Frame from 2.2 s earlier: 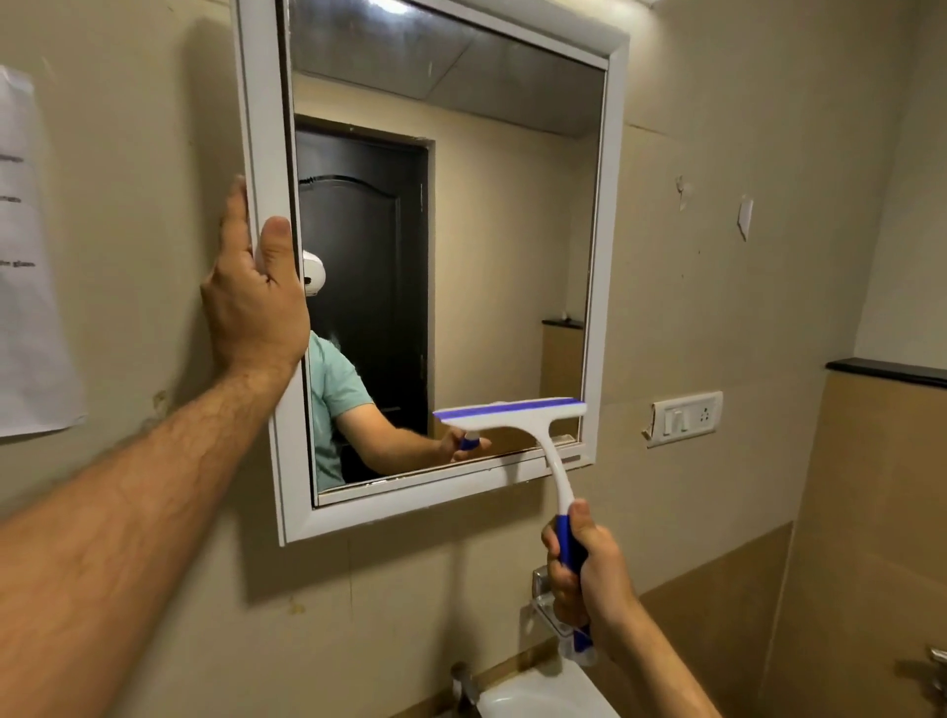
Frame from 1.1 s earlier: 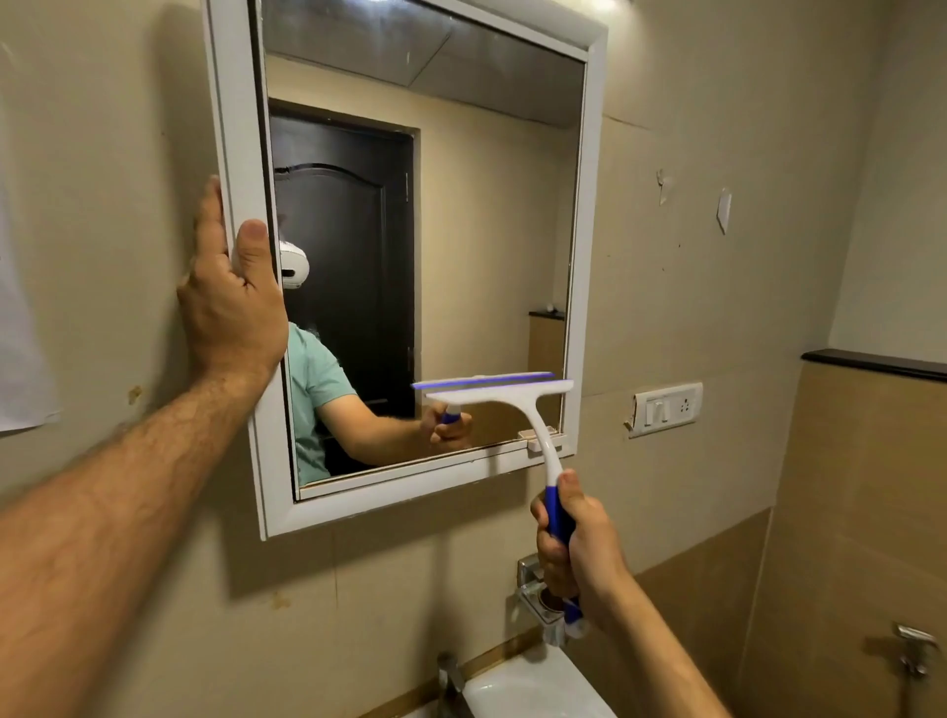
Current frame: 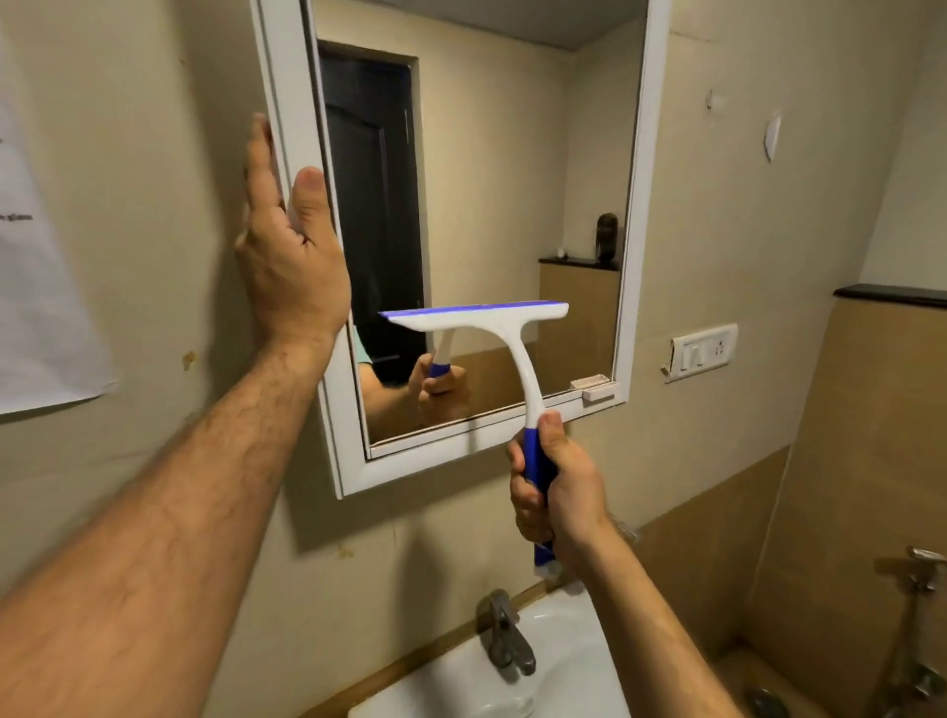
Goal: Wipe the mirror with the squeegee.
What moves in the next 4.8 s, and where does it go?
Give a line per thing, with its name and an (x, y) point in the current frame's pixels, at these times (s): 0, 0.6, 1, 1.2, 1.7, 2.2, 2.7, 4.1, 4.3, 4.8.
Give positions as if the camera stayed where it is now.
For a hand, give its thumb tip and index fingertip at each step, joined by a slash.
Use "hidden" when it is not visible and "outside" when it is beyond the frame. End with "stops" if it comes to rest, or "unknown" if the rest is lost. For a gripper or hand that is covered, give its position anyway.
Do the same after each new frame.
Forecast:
white and blue squeegee: (533, 400) (496, 481) (500, 472) (507, 484) (519, 476) (520, 354) (503, 75) (598, 118) (620, 127) (633, 185)
left hand: (304, 168)/(255, 125) (293, 165)/(289, 165) (298, 179)/(303, 193) (291, 183)/(312, 201) (287, 187)/(312, 218) (293, 196)/(296, 203) (296, 184)/(295, 189) (306, 190)/(301, 188) (300, 186)/(287, 179) (298, 188)/(289, 186)
right hand: (549, 409)/(515, 473) (510, 499)/(483, 559) (516, 490)/(489, 549) (523, 492)/(499, 556) (537, 487)/(506, 553) (530, 353)/(489, 414) (512, 82)/(467, 134) (606, 125)/(564, 172) (632, 131)/(590, 178) (642, 190)/(601, 234)

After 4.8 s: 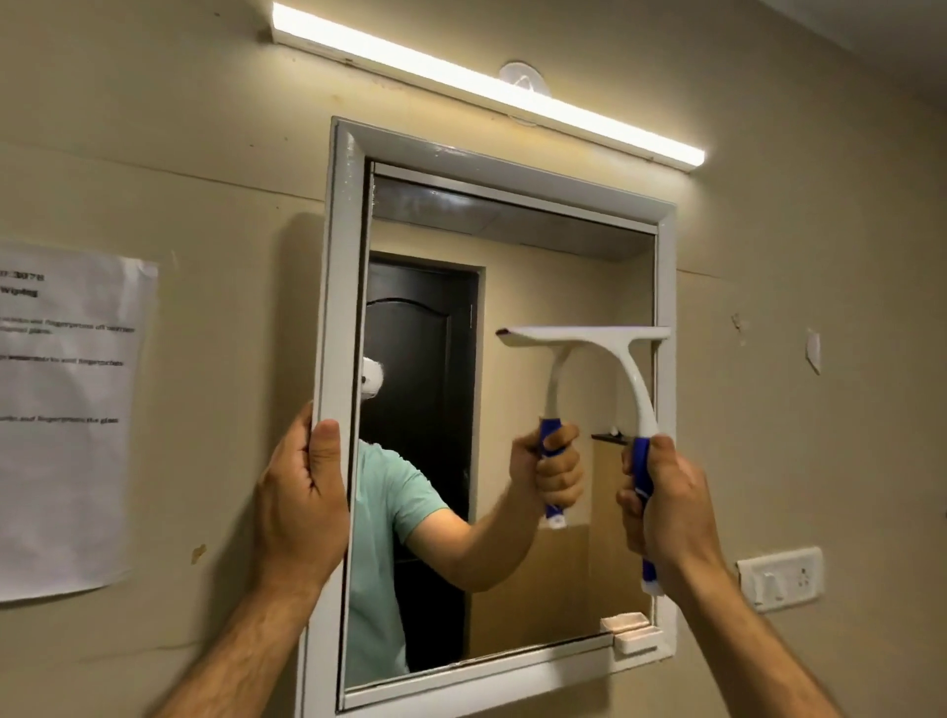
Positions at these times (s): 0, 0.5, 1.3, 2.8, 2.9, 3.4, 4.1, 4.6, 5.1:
white and blue squeegee: (647, 423) (657, 485) (642, 615) outside outside outside (507, 710) outside outside
left hand: (325, 419)/(325, 407) (333, 431)/(334, 447) (353, 438)/(311, 435) (322, 493)/(323, 476) (320, 494)/(323, 476) (316, 495)/(321, 480) (308, 500)/(322, 483) stops
right hand: (656, 429)/(618, 467) (664, 493)/(630, 531) (656, 632)/(626, 673) outside outside outside outside outside outside

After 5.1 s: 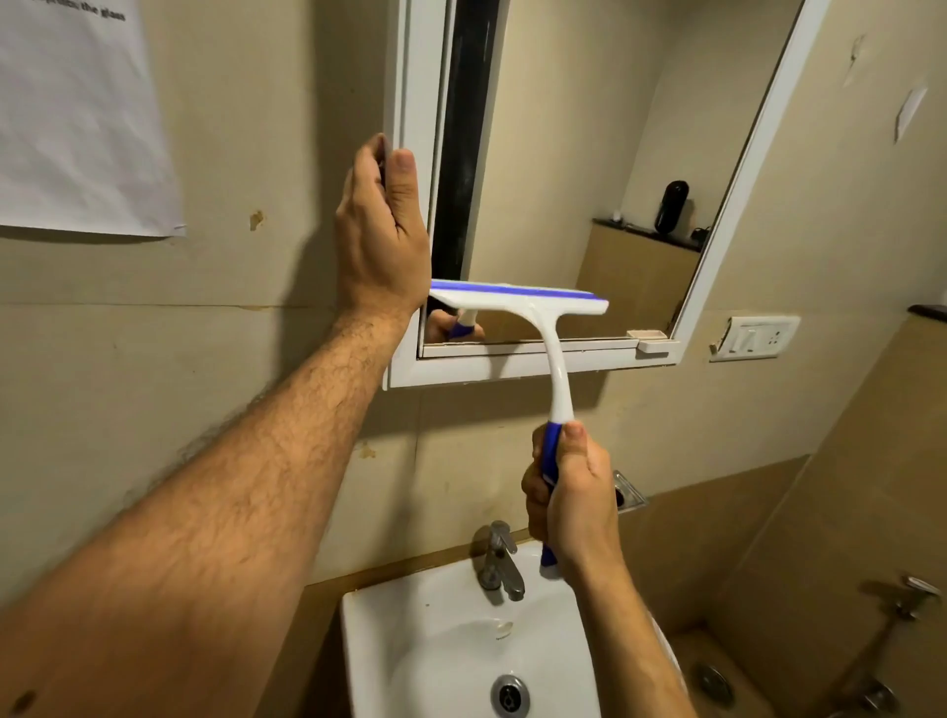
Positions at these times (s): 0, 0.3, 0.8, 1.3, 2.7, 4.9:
white and blue squeegee: (561, 397) (581, 417) (600, 398) (622, 413) (676, 392) outside
left hand: (395, 151)/(397, 150) (392, 147)/(392, 146) (390, 153)/(386, 148) (388, 156)/(374, 145) (399, 165)/(372, 176) unknown
right hand: (569, 419)/(531, 453) (592, 436)/(553, 472) (609, 419)/(569, 452) (631, 426)/(603, 458) (686, 405)/(658, 439) outside

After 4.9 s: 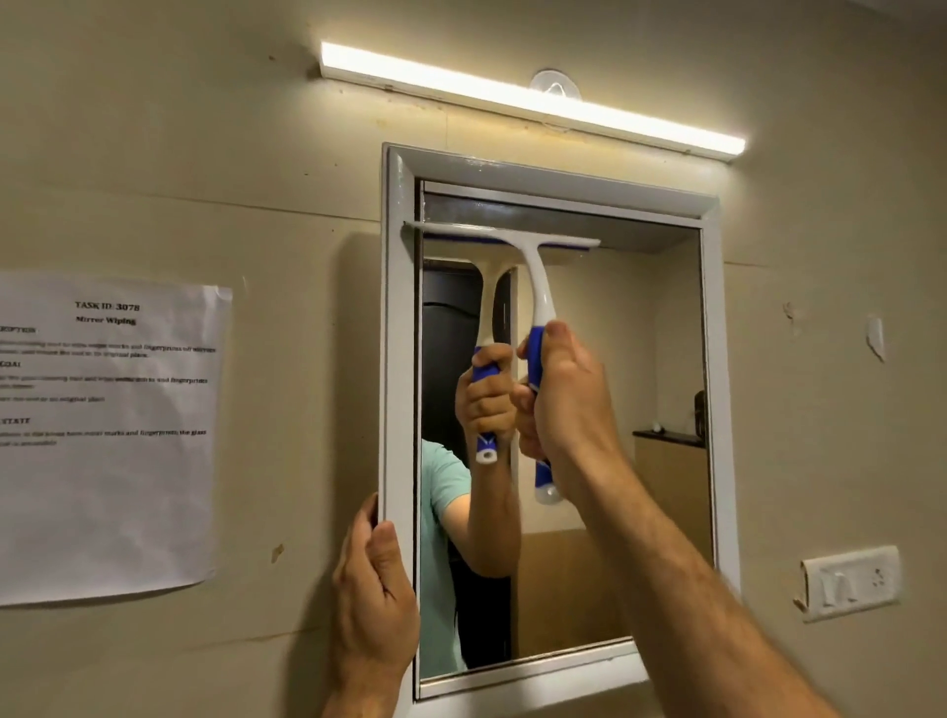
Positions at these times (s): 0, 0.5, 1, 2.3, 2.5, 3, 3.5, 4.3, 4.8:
white and blue squeegee: (543, 317) (540, 327) (541, 294) (548, 408) (557, 467) (567, 604) outside (627, 665) (680, 306)
right hand: (545, 321)/(506, 365) (543, 337)/(519, 379) (546, 299)/(513, 332) (553, 411)/(530, 452) (568, 473)/(530, 512) (578, 610)/(539, 652) outside (643, 686)/outside (693, 314)/(653, 352)

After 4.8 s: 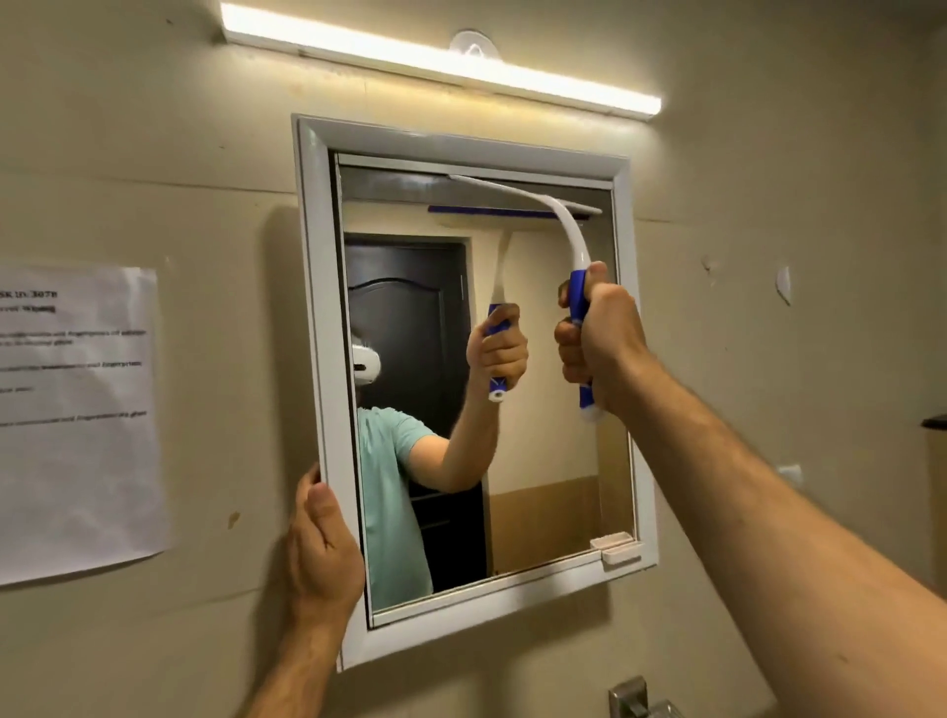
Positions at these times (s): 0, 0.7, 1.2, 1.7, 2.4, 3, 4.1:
white and blue squeegee: (580, 264) (602, 402) (616, 560) (585, 629) (482, 514) (497, 617) (508, 680)
right hand: (592, 270)/(559, 307) (615, 405)/(584, 437) (633, 576)/(605, 610) (601, 646)/(571, 683) (494, 523)/(467, 560) (508, 638)/(480, 664) (523, 701)/outside

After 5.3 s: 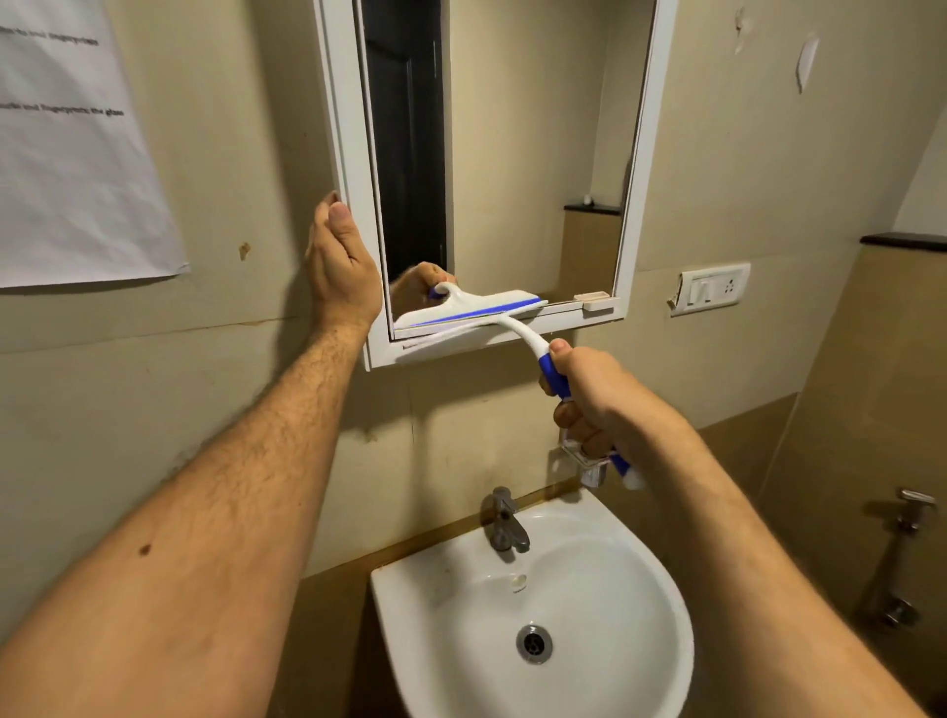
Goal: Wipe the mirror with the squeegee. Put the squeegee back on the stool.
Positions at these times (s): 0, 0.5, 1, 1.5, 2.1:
white and blue squeegee: (543, 354) (576, 354) (522, 602) outside outside
left hand: (331, 208)/(335, 199) (342, 258)/(316, 242) (323, 665)/(279, 630) outside outside
right hand: (553, 346)/(549, 392) (587, 344)/(564, 394) (536, 617)/(531, 633) outside outside

